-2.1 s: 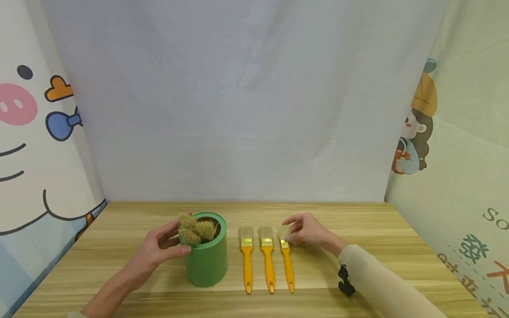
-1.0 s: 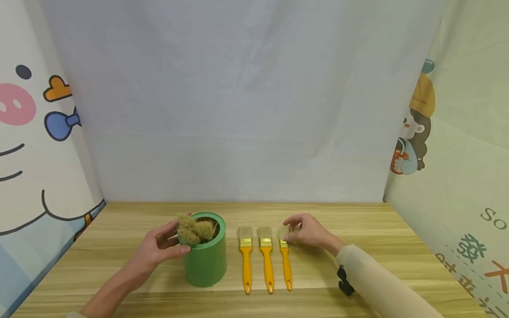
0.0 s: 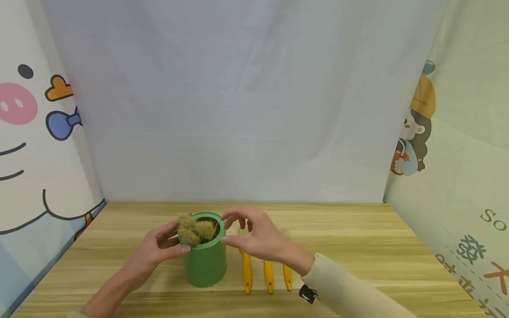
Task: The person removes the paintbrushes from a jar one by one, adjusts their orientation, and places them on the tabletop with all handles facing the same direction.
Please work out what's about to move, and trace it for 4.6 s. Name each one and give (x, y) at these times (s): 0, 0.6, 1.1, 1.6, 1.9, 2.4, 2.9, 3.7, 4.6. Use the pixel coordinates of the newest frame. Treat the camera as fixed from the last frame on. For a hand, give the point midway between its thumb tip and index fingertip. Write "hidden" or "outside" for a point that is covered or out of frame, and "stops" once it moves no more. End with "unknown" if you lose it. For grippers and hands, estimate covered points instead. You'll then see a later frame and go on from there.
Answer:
narrow yellow-handled paintbrush: (206, 231) (206, 231) (205, 229) (206, 228) (209, 227) (212, 220) (214, 209) (237, 188) (291, 229)
right hand: (220, 225) (206, 224) (206, 219) (204, 219) (205, 210) (208, 193) (211, 181) (238, 161) (287, 198)

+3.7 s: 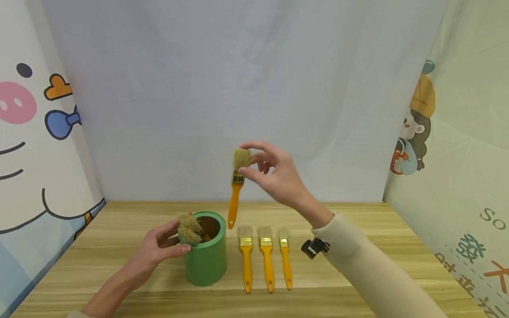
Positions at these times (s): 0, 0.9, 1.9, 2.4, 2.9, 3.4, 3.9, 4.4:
narrow yellow-handled paintbrush: (237, 187) (292, 228) (304, 256) (302, 258) (303, 258) (302, 257) (302, 258) (298, 240)
right hand: (238, 160) (287, 197) (294, 224) (291, 228) (292, 230) (292, 230) (292, 230) (291, 221)

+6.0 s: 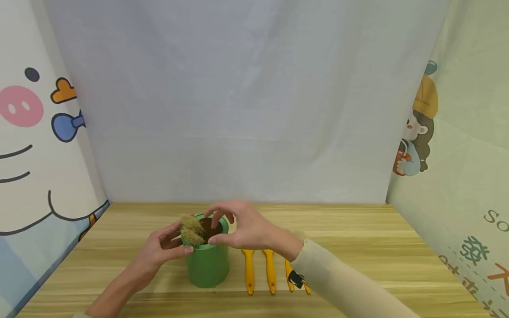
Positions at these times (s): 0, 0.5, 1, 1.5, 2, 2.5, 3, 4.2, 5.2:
wide yellow-handled paintbrush: (192, 237) (192, 237) (193, 232) (201, 230) (203, 230) (203, 230) (209, 225) (250, 196) (301, 236)
right hand: (206, 225) (195, 233) (197, 224) (203, 214) (204, 214) (203, 220) (208, 204) (251, 170) (297, 206)

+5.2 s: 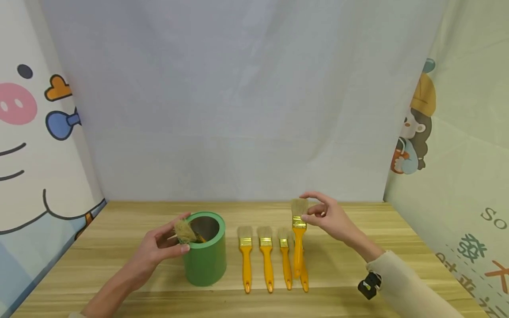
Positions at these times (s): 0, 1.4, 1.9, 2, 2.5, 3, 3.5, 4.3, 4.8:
wide yellow-handled paintbrush: (299, 234) (320, 255) (320, 255) (320, 255) (320, 256) (319, 256) (319, 257) (315, 244) (315, 244)
right hand: (295, 204) (311, 226) (309, 227) (309, 227) (309, 228) (309, 229) (310, 228) (276, 218) (222, 223)

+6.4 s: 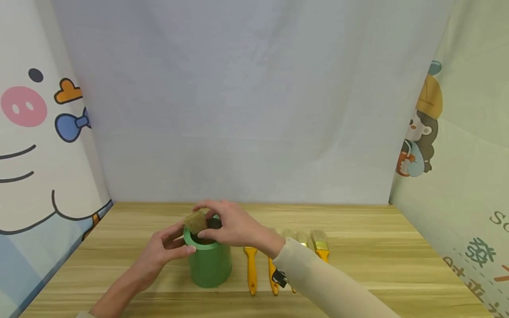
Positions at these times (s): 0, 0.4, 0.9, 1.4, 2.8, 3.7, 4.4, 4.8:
wide yellow-handled paintbrush: (200, 230) (201, 230) (207, 226) (213, 213) (262, 208) (302, 237) (337, 246) (348, 257)
right hand: (196, 219) (199, 217) (203, 203) (210, 187) (261, 180) (298, 206) (328, 212) (336, 224)

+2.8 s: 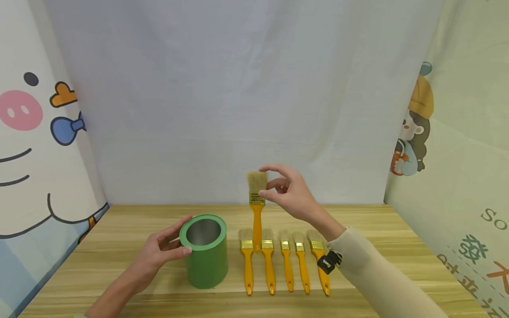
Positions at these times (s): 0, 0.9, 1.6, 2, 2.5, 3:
wide yellow-handled paintbrush: (257, 208) (298, 236) (332, 245) (344, 256) stops
right hand: (256, 181) (294, 206) (324, 212) (331, 224) (331, 228) (329, 230)

